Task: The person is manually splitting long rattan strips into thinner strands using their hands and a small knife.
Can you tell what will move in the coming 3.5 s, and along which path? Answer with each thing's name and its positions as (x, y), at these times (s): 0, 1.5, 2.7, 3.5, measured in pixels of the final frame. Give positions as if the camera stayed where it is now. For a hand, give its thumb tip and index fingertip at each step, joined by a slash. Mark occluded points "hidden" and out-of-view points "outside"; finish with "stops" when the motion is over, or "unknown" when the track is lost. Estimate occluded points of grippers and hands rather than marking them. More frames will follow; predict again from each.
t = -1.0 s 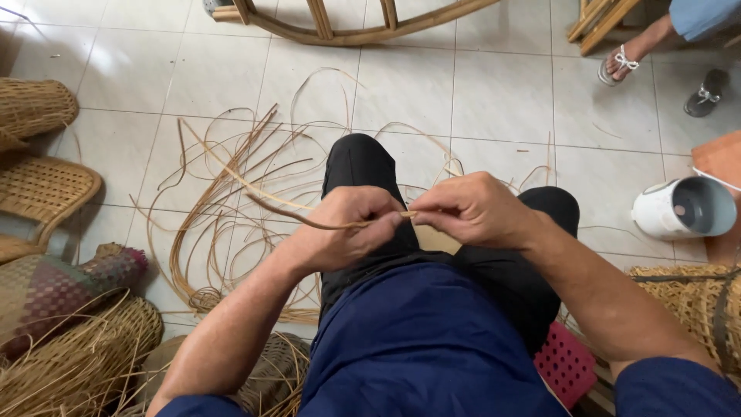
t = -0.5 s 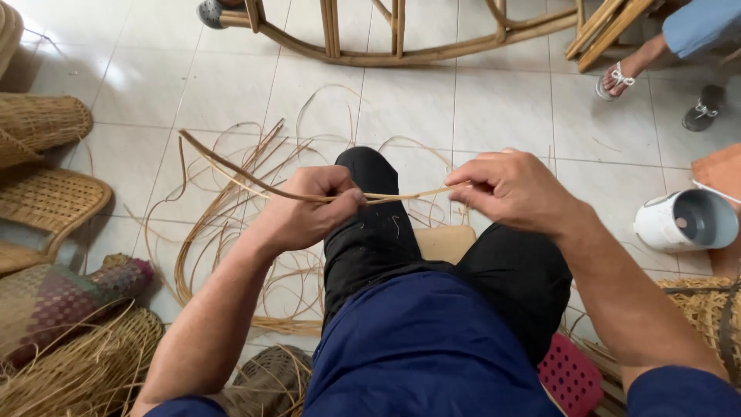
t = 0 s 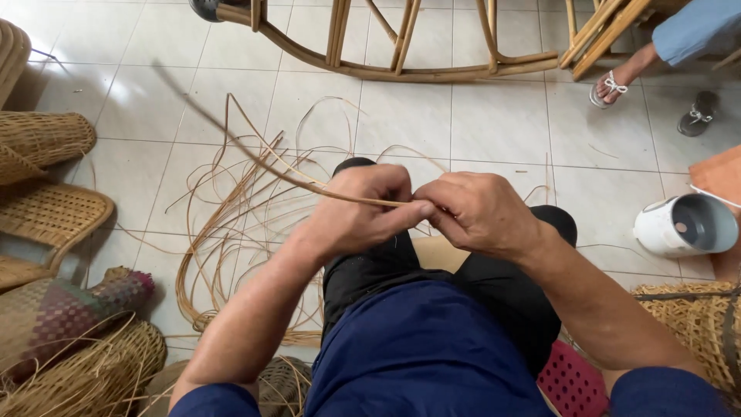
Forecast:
long split rattan strip: (324, 192) (305, 207) (349, 198) (506, 120)
left hand: (425, 209)/(398, 208) (450, 197)/(420, 208) (400, 205)/(376, 213) (299, 150)/(299, 144)
right hand: (419, 201)/(418, 204) (442, 196)/(435, 181) (424, 213)/(420, 200) (652, 112)/(632, 103)

